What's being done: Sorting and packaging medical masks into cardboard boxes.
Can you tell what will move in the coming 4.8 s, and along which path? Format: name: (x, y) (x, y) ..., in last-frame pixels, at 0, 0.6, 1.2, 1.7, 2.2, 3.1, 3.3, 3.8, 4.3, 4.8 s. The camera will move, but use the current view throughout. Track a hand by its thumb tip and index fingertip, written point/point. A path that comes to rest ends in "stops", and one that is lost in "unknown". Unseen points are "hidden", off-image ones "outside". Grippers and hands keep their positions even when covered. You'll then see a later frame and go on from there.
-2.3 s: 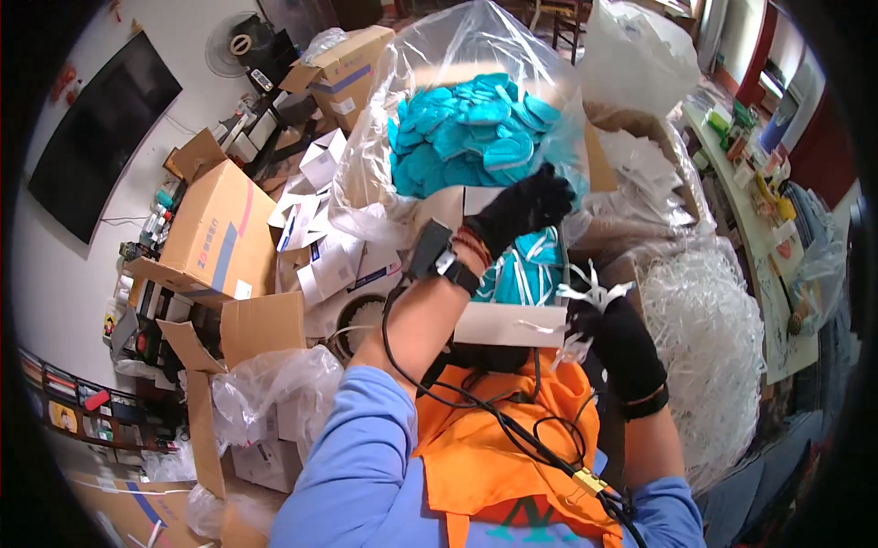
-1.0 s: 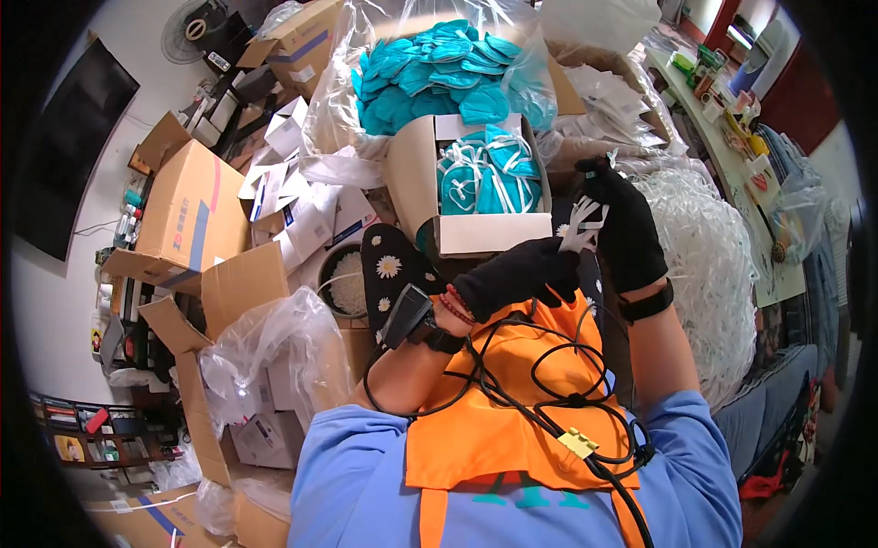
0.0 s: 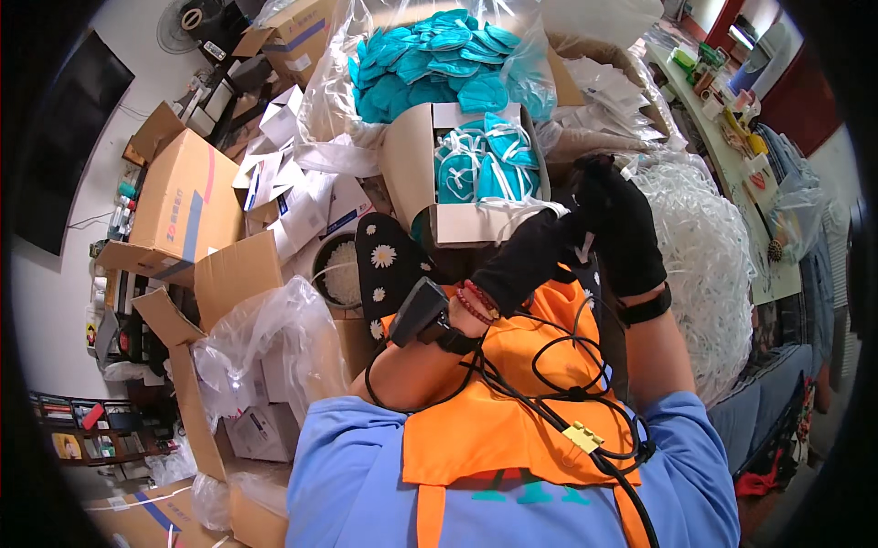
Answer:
bunch of white elastic mask straps: (538, 214) (544, 227) (562, 253) (546, 289) (582, 280) (553, 274) (542, 274) (582, 379) (674, 355) (594, 286)
left hand: (577, 248)/(580, 229) (576, 287)/(582, 264) (551, 309)/(572, 286) (532, 299)/(527, 292) (557, 315)/(563, 312) (531, 313)/(543, 296) (540, 329)/(551, 306) (522, 385)/(510, 375) (365, 334)/(363, 331) (521, 254)/(531, 266)
right hand: (607, 167)/(579, 167) (628, 155)/(606, 160) (548, 299)/(530, 227) (543, 312)/(529, 295) (595, 272)/(567, 263) (550, 270)/(539, 261) (543, 273)/(533, 267) (629, 276)/(596, 316) (697, 294)/(689, 273) (626, 229)/(612, 193)

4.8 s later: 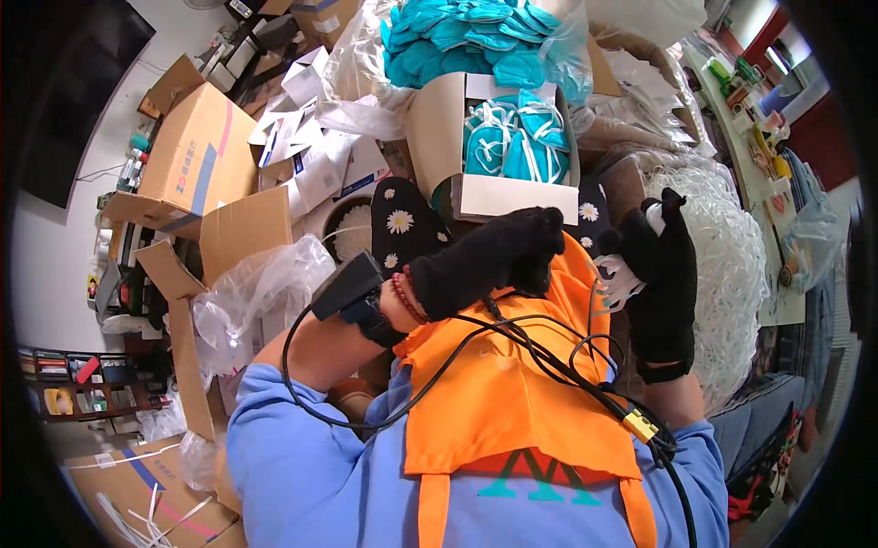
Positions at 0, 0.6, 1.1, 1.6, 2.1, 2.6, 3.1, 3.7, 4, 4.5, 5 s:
bunch of white elastic mask straps: (619, 278) (599, 282) (592, 285) (624, 345) hidden hidden hidden hidden hidden hidden hidden
teal folded mask with white straps: hidden hidden hidden hidden hidden hidden (514, 160) (532, 166) (537, 149) (458, 105) (549, 134)
teal folded mask with white straps: hidden hidden hidden hidden hidden hidden hidden (530, 120) (548, 119) (570, 108) (598, 115)
left hand: (551, 234)/(558, 248) (572, 287)/(585, 273) (579, 282)/(583, 278) (549, 346)/(548, 335) (354, 203)/(352, 199) (377, 172)/(369, 169) (506, 167)/(525, 163) (514, 157)/(523, 151) (522, 138)/(516, 123) (456, 131)/(452, 120) (508, 134)/(511, 132)
right hand: (659, 225)/(647, 187) (637, 227)/(617, 201) (628, 228)/(594, 216) (659, 261)/(649, 251) (759, 248)/(763, 225) (772, 268)/(776, 268) (735, 235)/(740, 214) (532, 139)/(544, 133) (556, 129)/(565, 126) (579, 122)/(587, 123) (568, 175)/(569, 152)

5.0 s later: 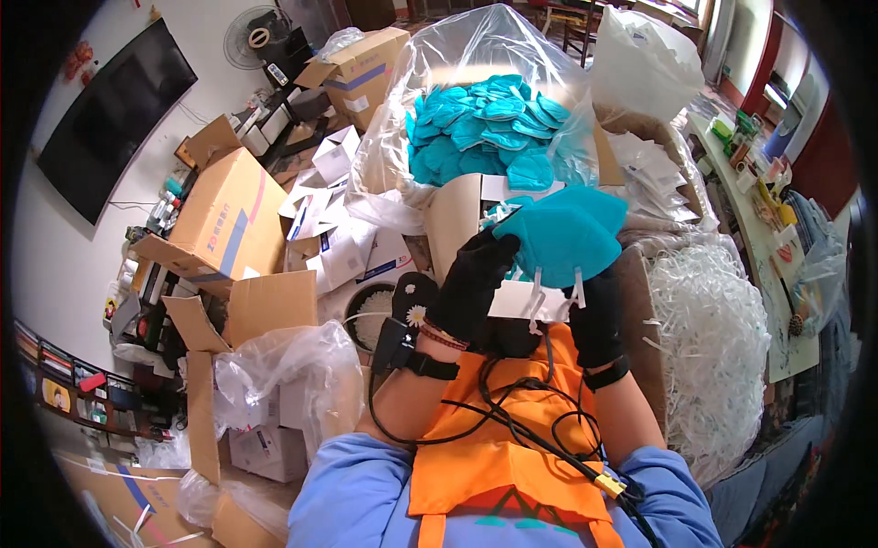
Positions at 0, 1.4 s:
teal folded mask with white straps: (597, 216) (606, 239)
left hand: (513, 244)/(517, 240) (562, 273)/(563, 261)
right hand: (569, 276)/(570, 254) (597, 246)/(588, 236)

